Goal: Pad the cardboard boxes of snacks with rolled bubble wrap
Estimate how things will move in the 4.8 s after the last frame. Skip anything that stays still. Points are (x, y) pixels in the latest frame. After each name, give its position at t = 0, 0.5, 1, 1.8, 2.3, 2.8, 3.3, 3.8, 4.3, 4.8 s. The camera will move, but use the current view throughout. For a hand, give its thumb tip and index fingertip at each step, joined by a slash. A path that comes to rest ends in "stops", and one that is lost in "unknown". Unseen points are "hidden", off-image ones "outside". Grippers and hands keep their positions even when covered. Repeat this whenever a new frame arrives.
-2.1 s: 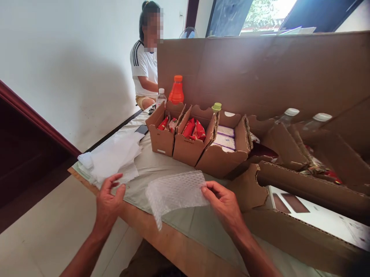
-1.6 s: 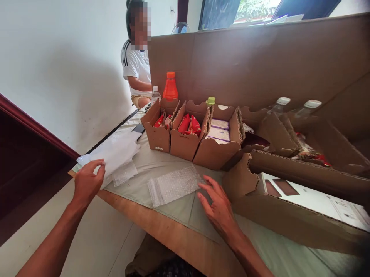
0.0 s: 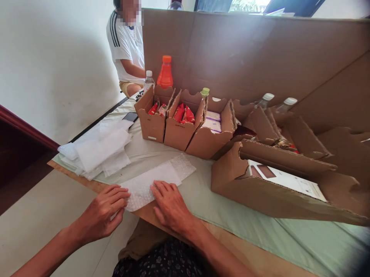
bubble wrap sheet: (155, 183) (159, 179) (167, 192) (168, 194) (167, 198) (196, 221) (259, 165) (244, 175) (239, 172) (248, 162)
cardboard box holding a white and brown carton: (277, 189) (277, 189) (277, 189) (277, 189) (277, 189) (277, 189) (277, 189) (277, 189) (277, 189) (341, 192)
left hand: (121, 205)/(128, 207) (114, 206)/(109, 175) (158, 203)/(154, 184) (161, 203)/(164, 190) (167, 208)/(165, 197) (191, 220)/(189, 202) (194, 218)/(202, 215) (195, 218)/(203, 216) (206, 209)/(207, 191) (271, 212)/(250, 174)
right hand: (156, 205)/(150, 190) (166, 191)/(162, 196) (187, 209)/(182, 202) (179, 213)/(174, 201) (176, 209)/(171, 200) (227, 242)/(218, 222) (284, 165)/(274, 168) (242, 163)/(244, 169) outside outside

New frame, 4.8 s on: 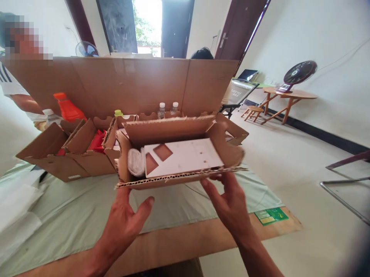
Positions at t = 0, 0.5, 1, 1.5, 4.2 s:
bubble wrap sheet: (136, 162) (162, 185) (192, 176) (213, 170) hidden
cardboard box holding a white and brown carton: (179, 158) (195, 172) (205, 172) (209, 160) (197, 140)
cardboard box holding a red and yellow snack bag: (175, 131) (175, 131) (175, 131) (175, 131) (157, 199)
left hand: (150, 194)/(139, 171) (172, 220)/(158, 189) (214, 254)/(202, 202) (229, 227)/(217, 188) (131, 225)/(128, 211)
right hand: (201, 178)/(205, 173) (234, 184)/(225, 175) (226, 156)/(216, 149) (230, 160)/(217, 163) (199, 188)/(183, 175)

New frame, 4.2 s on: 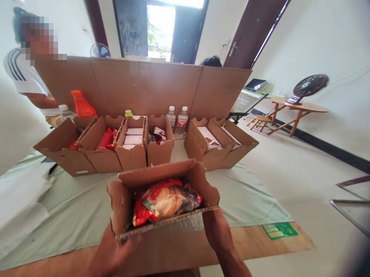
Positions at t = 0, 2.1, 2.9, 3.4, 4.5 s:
cardboard box holding a red and yellow snack bag: (165, 202) (164, 170) stops
bubble wrap sheet: hidden (97, 232) (122, 252) (129, 246) (129, 240)
left hand: (137, 226)/(134, 211) (66, 242)/(80, 231) (120, 247)/(130, 236) (100, 233)/(103, 233) (86, 274)/(98, 268)
right hand: (209, 193)/(192, 179) (154, 245)/(150, 223) (113, 270)/(135, 265) (159, 234)/(165, 242) (161, 258)/(151, 254)

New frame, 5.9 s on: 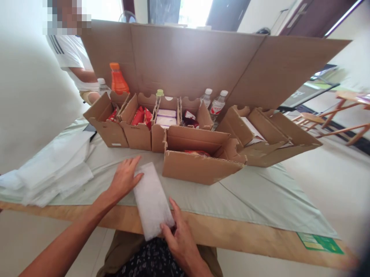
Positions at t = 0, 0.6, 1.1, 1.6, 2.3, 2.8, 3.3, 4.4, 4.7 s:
bubble wrap sheet: (153, 200) (150, 195) (147, 194) (151, 202) (151, 218) (171, 223) (260, 154) (189, 149) (178, 148)
left hand: (139, 173)/(140, 160) (142, 223)/(150, 219) (141, 213)/(144, 201) (144, 212)/(148, 210) (149, 222)/(148, 204) (157, 220)/(155, 198) (171, 168)/(180, 167) (171, 167)/(179, 167) (171, 165)/(177, 154)
right hand: (165, 227)/(168, 200) (167, 224)/(165, 208) (159, 216)/(148, 210) (157, 220)/(150, 209) (162, 231)/(161, 207) (180, 236)/(174, 223) (264, 162)/(259, 153) (174, 152)/(174, 154) (191, 148)/(184, 146)

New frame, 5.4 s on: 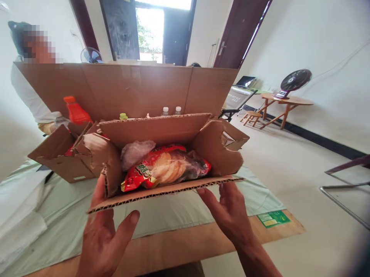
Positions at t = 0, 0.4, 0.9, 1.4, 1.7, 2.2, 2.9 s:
cardboard box holding a red and yellow snack bag: (165, 165) (173, 197) (182, 185) (192, 170) (191, 168) (197, 161) (182, 141)
bubble wrap sheet: (136, 154) (153, 194) (171, 195) (184, 182) (183, 181) (189, 178) (175, 145)
left hand: (135, 206)/(109, 176) (157, 246)/(141, 211) (183, 237)/(177, 213) (211, 256)/(209, 217) (178, 216)/(179, 198) (184, 192)/(180, 173) (172, 165)/(169, 159)
right hand: (196, 185)/(198, 176) (206, 194)/(201, 181) (204, 172)/(198, 160) unknown

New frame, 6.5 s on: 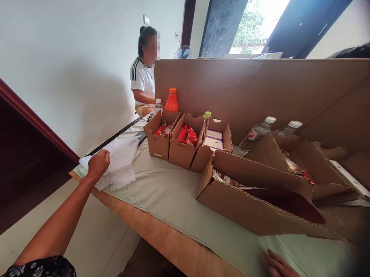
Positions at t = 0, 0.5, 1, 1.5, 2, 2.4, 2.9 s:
bubble wrap sheet: (113, 162) (151, 250) outside (208, 244) (219, 249) (209, 245) (181, 229)

